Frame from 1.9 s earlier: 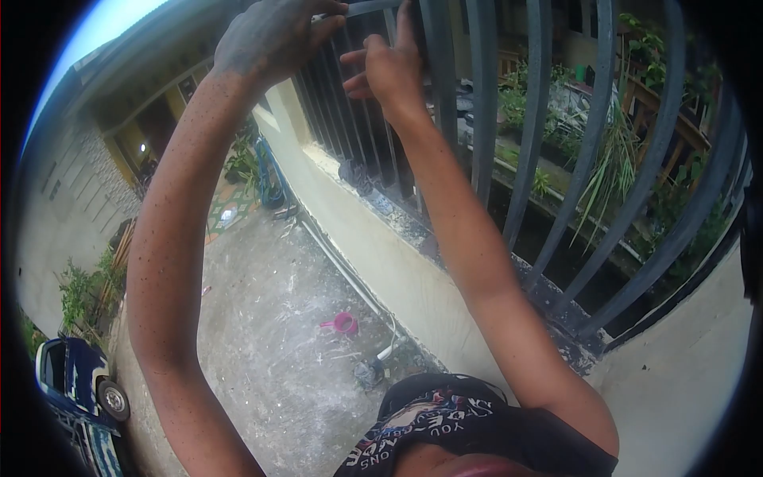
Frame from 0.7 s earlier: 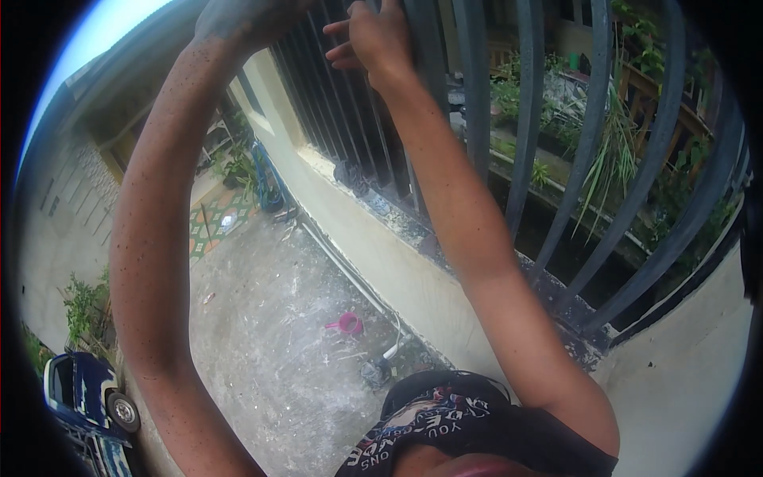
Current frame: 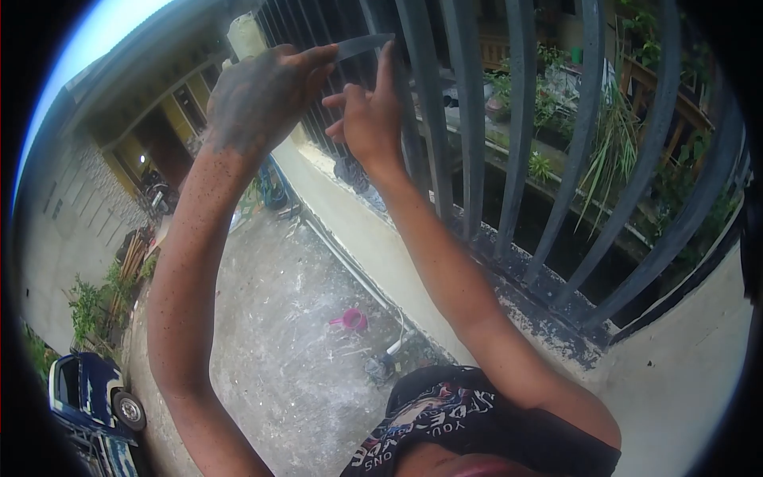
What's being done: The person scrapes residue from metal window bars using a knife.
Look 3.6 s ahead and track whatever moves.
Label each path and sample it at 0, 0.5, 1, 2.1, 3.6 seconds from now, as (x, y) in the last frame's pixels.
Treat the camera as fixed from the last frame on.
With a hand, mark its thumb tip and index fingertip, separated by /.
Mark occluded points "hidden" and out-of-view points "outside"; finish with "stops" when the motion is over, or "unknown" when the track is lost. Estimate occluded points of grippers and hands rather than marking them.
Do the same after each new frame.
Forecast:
white-handled knife: (343, 50) (364, 82) (363, 64) (350, 43) hidden
left hand: (327, 71)/(332, 49) (348, 104)/(352, 82) (350, 80)/(346, 66) (332, 54)/(330, 48) (320, 10)/(317, 5)
right hand: (349, 92)/(394, 51) (372, 117)/(410, 84) (370, 102)/(407, 69) (365, 78)/(404, 43) (353, 25)/outside

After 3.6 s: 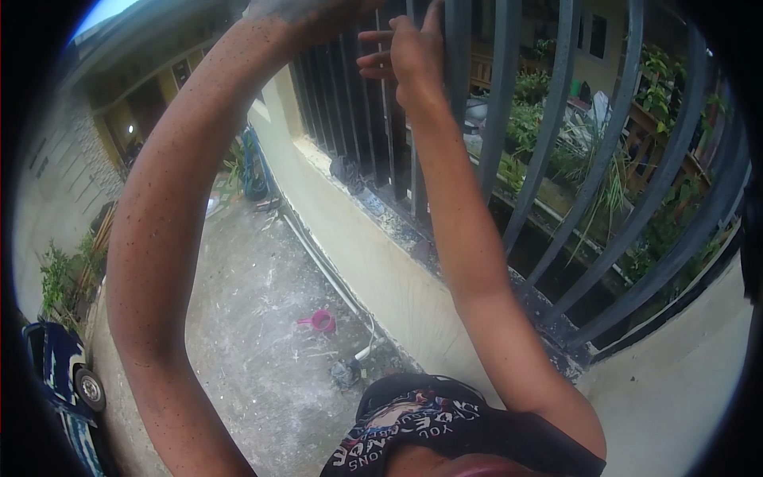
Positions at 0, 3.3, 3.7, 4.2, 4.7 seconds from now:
white-handled knife: hidden hidden outside (269, 265) (297, 263)
left hand: (379, 0)/outside outside outside (268, 274)/(266, 266) (297, 270)/(294, 259)
right hand: (397, 24)/(435, 5) outside outside (292, 287)/(286, 268) (329, 293)/(328, 273)

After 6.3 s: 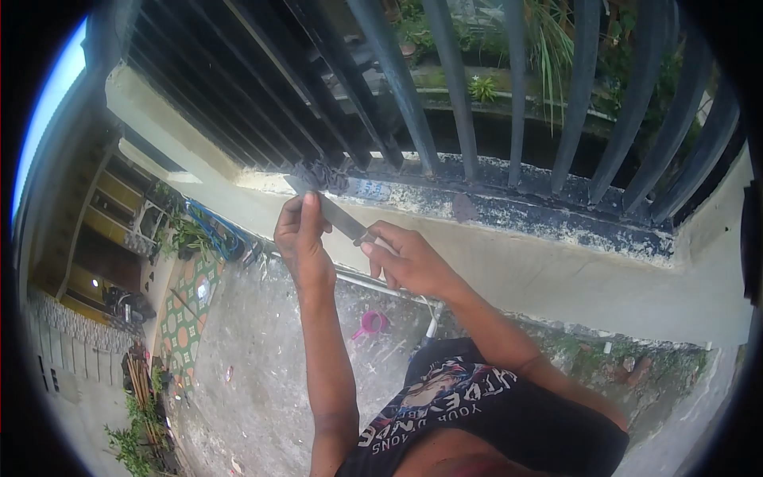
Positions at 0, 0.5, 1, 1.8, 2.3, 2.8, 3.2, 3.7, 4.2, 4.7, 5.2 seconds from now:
white-handled knife: (355, 231) (426, 187) (436, 182) (443, 221) (436, 219) (437, 219) (435, 220) stops
left hand: (309, 196)/(313, 199) (349, 138)/(358, 138) (368, 127)/(371, 127) (398, 139)/(388, 125) (413, 150)/(405, 133) (407, 147)/(407, 141) (423, 152)/(410, 140) (439, 171)/(417, 164) (432, 159)/(443, 169) stops
right hand: (365, 249)/(361, 247) (426, 207)/(413, 202) (439, 197)/(424, 193) (450, 222)/(435, 240) (436, 216)/(422, 227) (435, 213)/(422, 228) (432, 214)/(419, 229) (433, 218)/(421, 233) (429, 218)/(415, 228) (428, 224)/(406, 218) (427, 222)/(406, 214)

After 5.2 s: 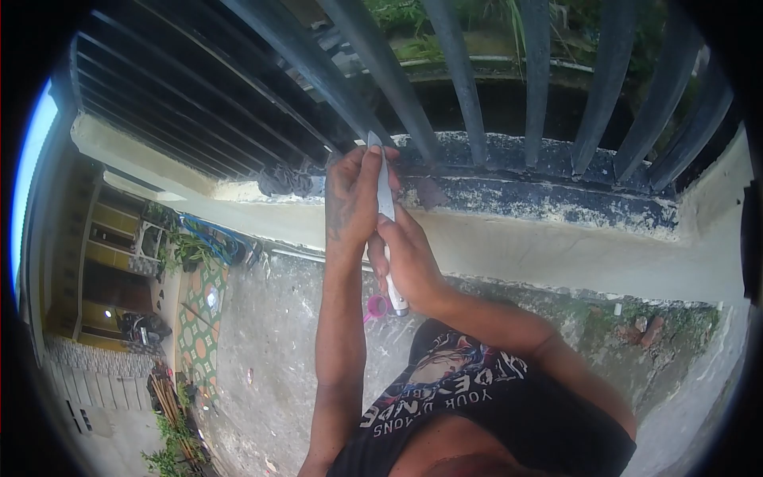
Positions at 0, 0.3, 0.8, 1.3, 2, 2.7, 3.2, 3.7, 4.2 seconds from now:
left hand: (377, 147)/(397, 157) (375, 145)/(396, 157) (374, 143)/(395, 153) (372, 140)/(393, 148) (364, 132)/(387, 142) (379, 146)/(399, 160) (379, 143)/(397, 160) (372, 147)/(391, 159) (376, 147)/(390, 162)
right hand: (381, 220)/(360, 214) (382, 214)/(362, 217) (380, 214)/(359, 212) (378, 210)/(357, 210) (371, 209)/(348, 205) (385, 218)/(367, 219) (385, 211)/(365, 215) (377, 215)/(360, 216) (364, 212)/(355, 195)

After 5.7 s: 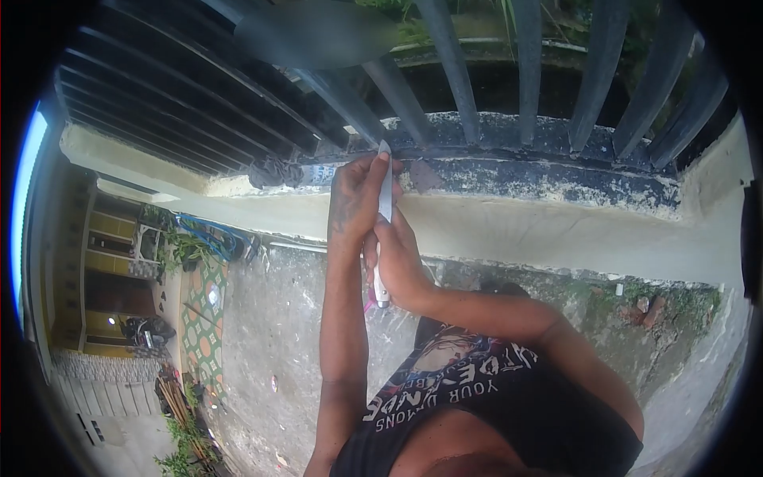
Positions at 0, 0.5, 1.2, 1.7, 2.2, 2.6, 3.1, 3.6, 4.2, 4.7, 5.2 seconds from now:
white-handled knife: (385, 215) (389, 217) (356, 223) (270, 201) (172, 180) (180, 32) (166, 27) (167, 30) (165, 30) (158, 31) (135, 13)
left hand: (384, 153)/(396, 169) (385, 155)/(398, 169) (319, 160)/(349, 159) (275, 241)/(307, 205) (180, 208)/(156, 182) (187, 71)/(168, 38) (157, 73)/(146, 42) (162, 81)/(152, 53) (158, 83)/(146, 63) (151, 67)/(140, 53) (116, 44)/(116, 64)
right hand: (376, 215)/(371, 190) (381, 216)/(367, 203) (358, 228)/(354, 236) (271, 212)/(278, 218) (220, 124)/(228, 98) (250, 55)/outside (240, 71)/outside (239, 69)/outside (229, 68)/outside (231, 62)/outside (218, 56)/outside

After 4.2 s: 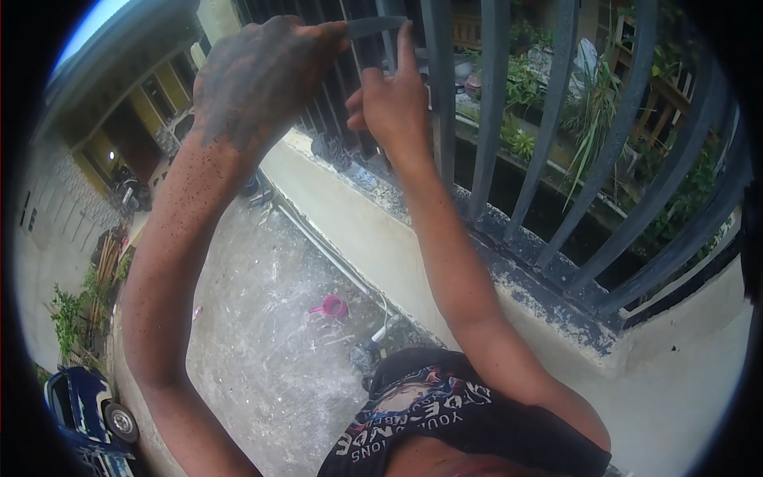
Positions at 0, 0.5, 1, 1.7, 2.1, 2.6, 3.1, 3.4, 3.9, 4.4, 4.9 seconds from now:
white-handled knife: (355, 29) (353, 29) (353, 14) (352, 11) (350, 9) (347, 14) (343, 4) outside (349, 9) (350, 13) (346, 5)
left hand: (334, 56)/(332, 34) (339, 48)/(335, 28) (337, 24)/(325, 26) (328, 13)/(307, 25) (319, 17)/(293, 39) (317, 30)/(290, 49) (304, 23)/(283, 39) (297, 17)/(283, 27) (296, 39)/(280, 48) (313, 30)/(296, 40) (324, 14)/(309, 22)
right hand: (367, 75)/(410, 37) (370, 73)/(408, 35) (367, 63)/(407, 26) (364, 47)/(406, 8) (360, 49)/(404, 8) (360, 57)/(404, 17) (362, 47)/(403, 7) (359, 39)/(402, 3) (363, 57)/(404, 18) (364, 63)/(407, 27) (363, 46)/(406, 7)

